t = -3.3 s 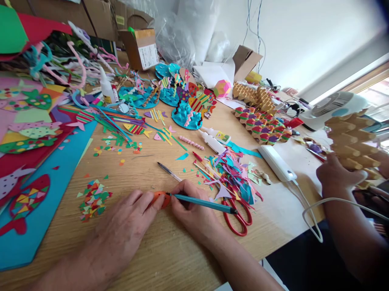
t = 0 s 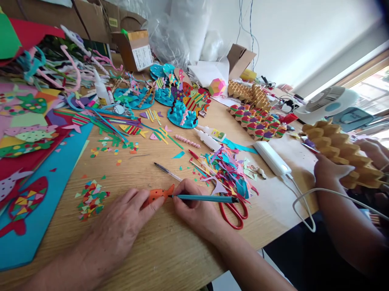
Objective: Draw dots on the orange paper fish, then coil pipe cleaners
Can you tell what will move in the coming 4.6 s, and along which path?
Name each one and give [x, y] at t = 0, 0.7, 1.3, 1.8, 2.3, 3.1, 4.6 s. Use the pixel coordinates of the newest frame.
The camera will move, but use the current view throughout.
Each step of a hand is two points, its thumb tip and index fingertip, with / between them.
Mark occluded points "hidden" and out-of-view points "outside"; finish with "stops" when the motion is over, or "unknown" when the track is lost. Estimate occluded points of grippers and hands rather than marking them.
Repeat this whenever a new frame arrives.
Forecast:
left hand: [137, 211]/[163, 197] [138, 214]/[164, 199] [136, 212]/[163, 198] [136, 210]/[161, 198] [137, 213]/[165, 198] [138, 212]/[164, 198] [130, 217]/[162, 203]

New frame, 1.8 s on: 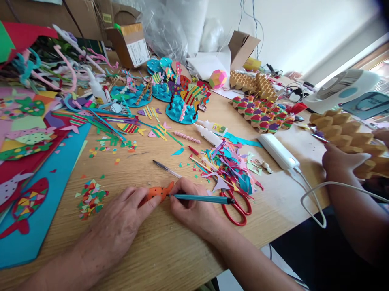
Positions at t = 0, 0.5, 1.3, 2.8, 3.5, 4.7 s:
teal marker pen: [202, 198] [201, 198] [200, 199] [202, 201] [202, 202] [208, 186]
left hand: [136, 209]/[161, 196] [137, 211]/[165, 196] [139, 210]/[164, 195] [130, 215]/[162, 200] [134, 214]/[162, 200] [125, 203]/[148, 201]
right hand: [175, 198]/[172, 200] [175, 197]/[172, 198] [174, 196]/[171, 196] [174, 200]/[172, 202] [174, 200]/[171, 202] [199, 173]/[183, 169]

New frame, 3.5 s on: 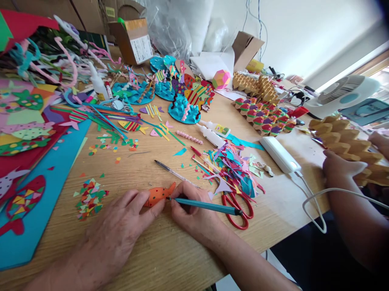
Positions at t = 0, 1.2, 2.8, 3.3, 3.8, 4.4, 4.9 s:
teal marker pen: [205, 205] [211, 188] [195, 163] hidden hidden [199, 170] [199, 170]
clear pen with black ends: [174, 173] [174, 173] [174, 173] [176, 176] [195, 192] [206, 207] [207, 216]
left hand: [134, 215]/[164, 201] [125, 204]/[149, 202] [125, 204]/[152, 203] [125, 206]/[152, 206] [127, 206]/[154, 204] [136, 211]/[165, 201] [133, 215]/[166, 201]
right hand: [176, 202]/[173, 204] [202, 174]/[186, 170] [195, 162]/[184, 165] [184, 172]/[182, 173] [192, 189]/[176, 178] [184, 196]/[184, 197] [180, 205]/[178, 206]

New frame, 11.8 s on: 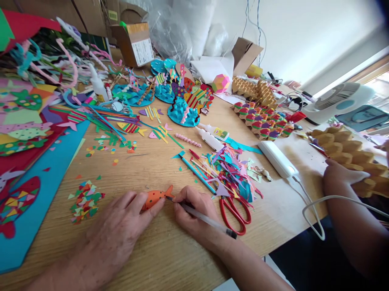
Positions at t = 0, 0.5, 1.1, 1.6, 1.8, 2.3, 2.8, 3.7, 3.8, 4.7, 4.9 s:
clear pen with black ends: [202, 216] [201, 216] [201, 216] [199, 216] [200, 216] [199, 215] [199, 215] [199, 216] [202, 218] [192, 228] [186, 235]
left hand: [133, 214]/[163, 198] [133, 214]/[163, 199] [133, 213]/[163, 199] [132, 214]/[162, 199] [133, 214]/[163, 200] [133, 215]/[164, 199] [134, 215]/[163, 199] [134, 215]/[164, 199] [134, 214]/[163, 198] [128, 213]/[154, 203] [125, 214]/[153, 206]
right hand: [179, 204]/[175, 206] [178, 205]/[175, 207] [179, 204]/[175, 207] [178, 204]/[175, 206] [178, 204]/[175, 206] [178, 204]/[175, 206] [179, 204]/[175, 206] [179, 203]/[176, 206] [179, 203]/[177, 205] [182, 176]/[177, 178] [200, 164]/[196, 162]

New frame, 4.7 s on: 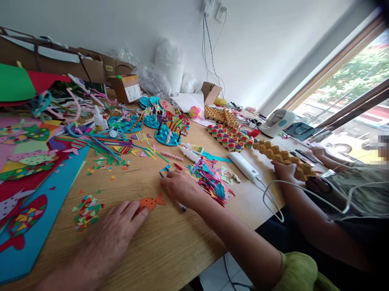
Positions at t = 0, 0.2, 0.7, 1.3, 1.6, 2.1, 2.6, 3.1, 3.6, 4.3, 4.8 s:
clear pen with red ends: [182, 171] [182, 171] [184, 170] [198, 215] [193, 207] [181, 214] [180, 213] [180, 209] stops
left hand: [125, 219]/[147, 211] [124, 218]/[147, 212] [119, 215]/[143, 211] [119, 214]/[141, 210] [120, 211]/[139, 211] [128, 212]/[147, 213] [126, 214]/[148, 212] [128, 217]/[152, 209] [133, 219]/[153, 210] stops
right hand: [169, 184]/[166, 187] [183, 173]/[180, 172] [189, 171]/[183, 167] [186, 201]/[185, 191] [180, 203]/[182, 200] [165, 209]/[165, 210] [163, 210]/[163, 213] stops

